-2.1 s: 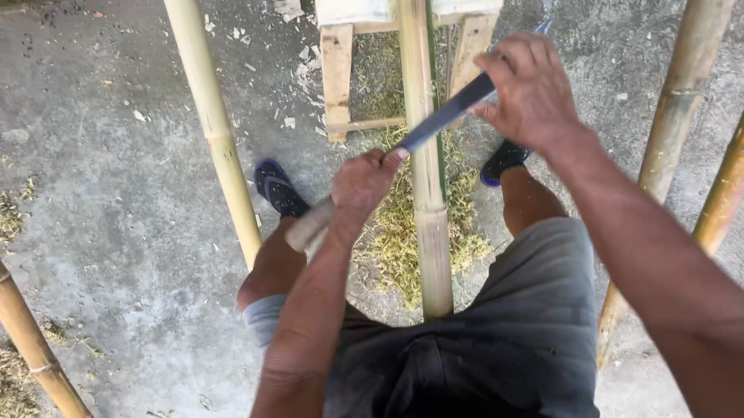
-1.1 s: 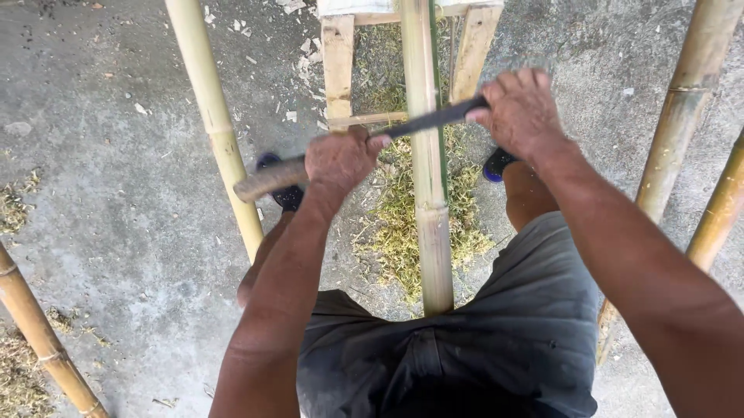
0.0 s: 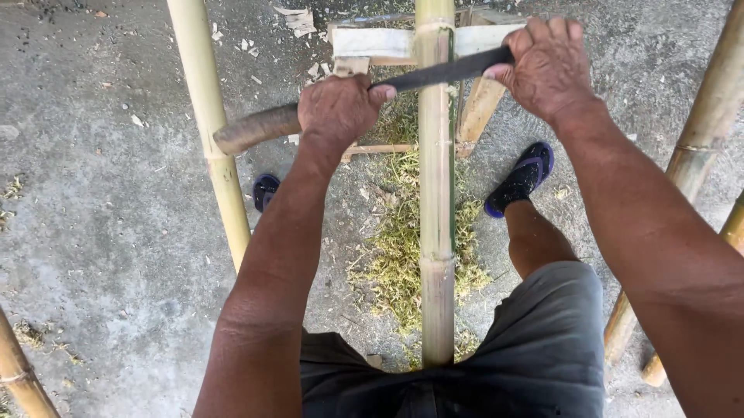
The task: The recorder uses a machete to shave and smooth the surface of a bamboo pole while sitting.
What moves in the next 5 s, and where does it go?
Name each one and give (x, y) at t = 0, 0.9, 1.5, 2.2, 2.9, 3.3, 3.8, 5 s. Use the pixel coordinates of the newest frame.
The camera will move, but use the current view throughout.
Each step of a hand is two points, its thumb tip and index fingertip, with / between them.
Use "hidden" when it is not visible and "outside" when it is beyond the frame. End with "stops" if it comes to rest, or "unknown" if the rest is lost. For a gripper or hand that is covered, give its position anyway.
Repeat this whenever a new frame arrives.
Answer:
machete with wooden handle: (401, 82) (414, 195) (412, 237) (411, 179) (402, 121) (412, 246) (412, 238) (409, 253)
left hand: (394, 87)/(362, 103) (396, 211)/(367, 220) (395, 246)/(366, 251) (388, 193)/(362, 203) (376, 140)/(351, 149) (380, 255)/(359, 256) (390, 245)/(362, 255) (403, 264)/(375, 263)
right hand: (486, 79)/(511, 48) (481, 197)/(499, 176) (481, 231)/(500, 203) (479, 173)/(503, 152) (470, 117)/(491, 93) (469, 246)/(488, 220) (477, 230)/(493, 210) (481, 250)/(495, 225)

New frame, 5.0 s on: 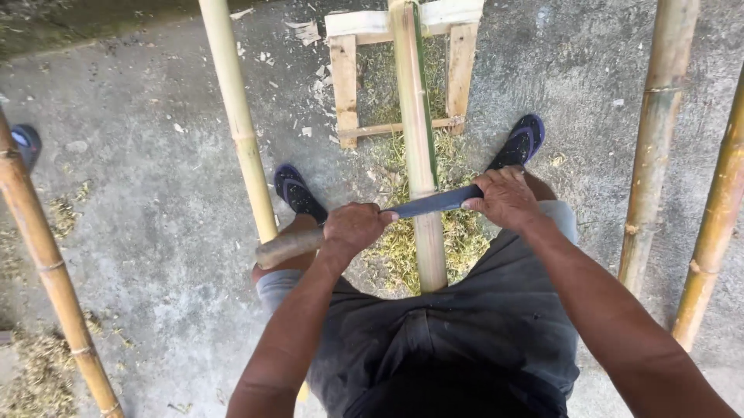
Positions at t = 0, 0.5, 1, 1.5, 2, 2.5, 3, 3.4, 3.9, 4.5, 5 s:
machete with wooden handle: (401, 210) (394, 258) (393, 239) (397, 245) (403, 167) (381, 95) (375, 68) (375, 59) (381, 46) (387, 63) (385, 64)
left hand: (393, 212)/(372, 219) (387, 287)/(367, 267) (378, 288)/(356, 284) (378, 296)/(352, 288) (369, 198)/(349, 200) (336, 114)/(322, 109) (329, 78)/(322, 76) (333, 68)/(322, 68) (339, 54)/(326, 60) (336, 78)/(327, 79) (332, 79)/(324, 81)
right hand: (464, 205)/(476, 186) (470, 228)/(478, 214) (419, 274)/(426, 237) (471, 192)/(465, 183) (482, 121)/(492, 115) (455, 79)/(468, 56) (456, 46)/(471, 30) (459, 38)/(475, 23) (460, 20)/(476, 6) (457, 42)/(470, 7) (447, 39)/(462, 16)

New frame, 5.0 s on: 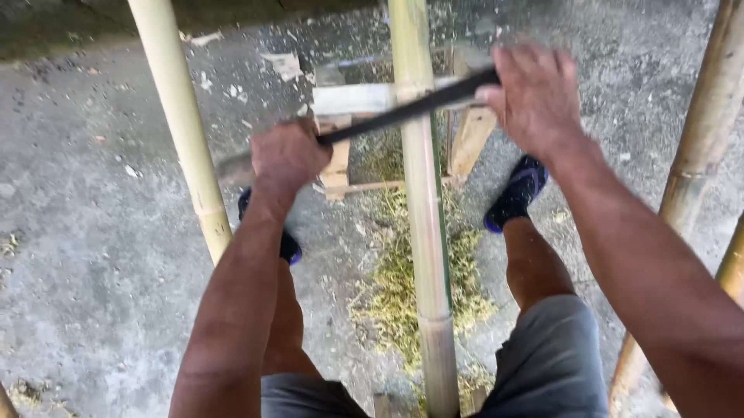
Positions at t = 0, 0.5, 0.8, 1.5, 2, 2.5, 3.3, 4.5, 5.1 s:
machete with wooden handle: (392, 116) (391, 117) (388, 115) (390, 138) (381, 109) (376, 99) (367, 127) (366, 110) (377, 113)
left hand: (321, 134)/(310, 133) (320, 142)/(312, 137) (324, 136)/(309, 130) (326, 161)/(313, 158) (320, 155)/(309, 152) (314, 140)/(300, 134) (306, 142)/(291, 142) (315, 127)/(294, 130) (312, 138)/(297, 139)
right hand: (476, 91)/(497, 55) (475, 96)/(497, 53) (479, 94)/(499, 51) (472, 113)/(493, 70) (456, 89)/(474, 44) (457, 74)/(471, 23) (469, 102)/(492, 62) (471, 85)/(491, 48) (475, 79)/(501, 39)

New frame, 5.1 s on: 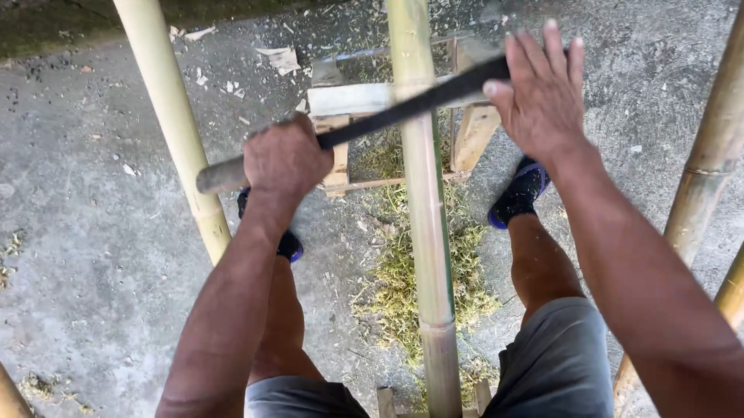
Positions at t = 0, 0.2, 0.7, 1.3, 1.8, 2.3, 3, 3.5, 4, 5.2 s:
machete with wooden handle: (384, 118) (392, 138) (295, 160) (308, 227) (316, 333) (329, 408) (372, 381) (370, 296) (371, 297) (391, 346)
partly shaved bamboo pole with green strip: (428, 216) (428, 216) (428, 216) (428, 216) (428, 216) (447, 209) (450, 208) (442, 171) (452, 163) (471, 193)
left hand: (318, 145)/(303, 146) (329, 158)/(313, 170) (349, 265)/(352, 261) (366, 318)/(368, 316) (393, 401)/(379, 385) outside outside/(416, 415) (422, 368)/(415, 356) (419, 361)/(412, 351) (436, 380)/(429, 380)
right hand: (486, 83)/(513, 40) (480, 94)/(511, 40) (397, 122)/(396, 84) (427, 157)/(418, 113) (437, 309)/(446, 274) (439, 333)/(461, 301) (442, 341)/(447, 310) (439, 326)/(430, 295) (439, 319)/(440, 298) (439, 344)/(466, 311)

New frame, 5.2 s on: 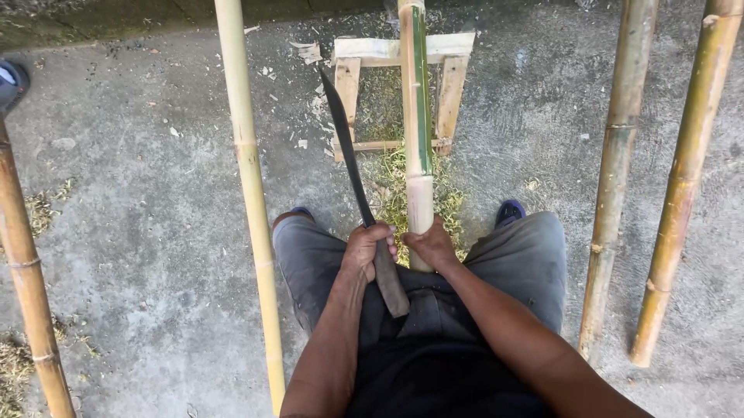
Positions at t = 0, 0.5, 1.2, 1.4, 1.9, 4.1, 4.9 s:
machete with wooden handle: (359, 194) (360, 206) (353, 190) (361, 168) (375, 134) (384, 107) (380, 103)
partly shaved bamboo pole with green strip: (416, 99) (415, 101) (416, 91) (415, 79) (417, 91) (414, 78) (414, 78)
left hand: (393, 228)/(388, 232) (389, 244)/(386, 245) (362, 216)/(382, 235) (379, 218)/(386, 225) (395, 184)/(396, 189) (396, 157)/(396, 161) (393, 166)/(392, 169)
right hand: (402, 237)/(426, 220) (407, 234)/(428, 217) (406, 227)/(433, 212) (407, 222)/(430, 208) (408, 218)/(429, 202) (567, 339)/(583, 320) (554, 231)/(569, 210)

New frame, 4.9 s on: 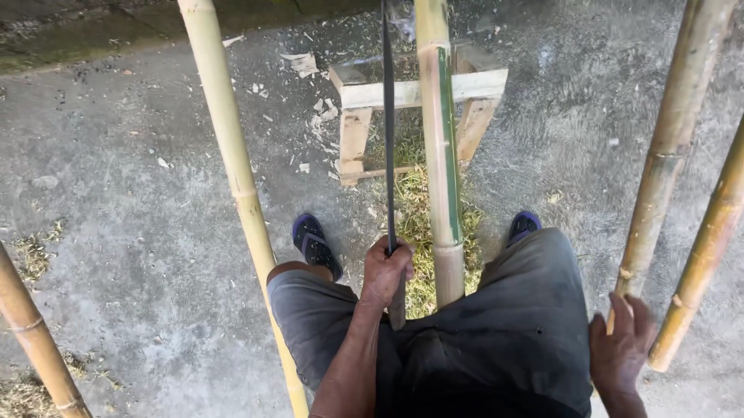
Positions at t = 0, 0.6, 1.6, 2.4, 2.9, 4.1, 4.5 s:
machete with wooden handle: (389, 163) (382, 176) (399, 199) (406, 228) (429, 192) (395, 49) (396, 65)
partly shaved bamboo pole with green strip: (441, 153) (437, 159) (445, 170) (437, 161) stops
left hand: (409, 247)/(408, 248) (408, 244)/(409, 244) (422, 270)/(424, 267) (425, 302)/(425, 295) (414, 250)/(417, 249) (377, 65)/(350, 74) (379, 75)/(352, 86)
right hand: (587, 312)/(607, 293) (431, 278)/(426, 264) (435, 282)/(441, 266) (433, 290)/(438, 273) (459, 236)/(473, 217) (468, 39)/(484, 28) (465, 52)/(477, 44)

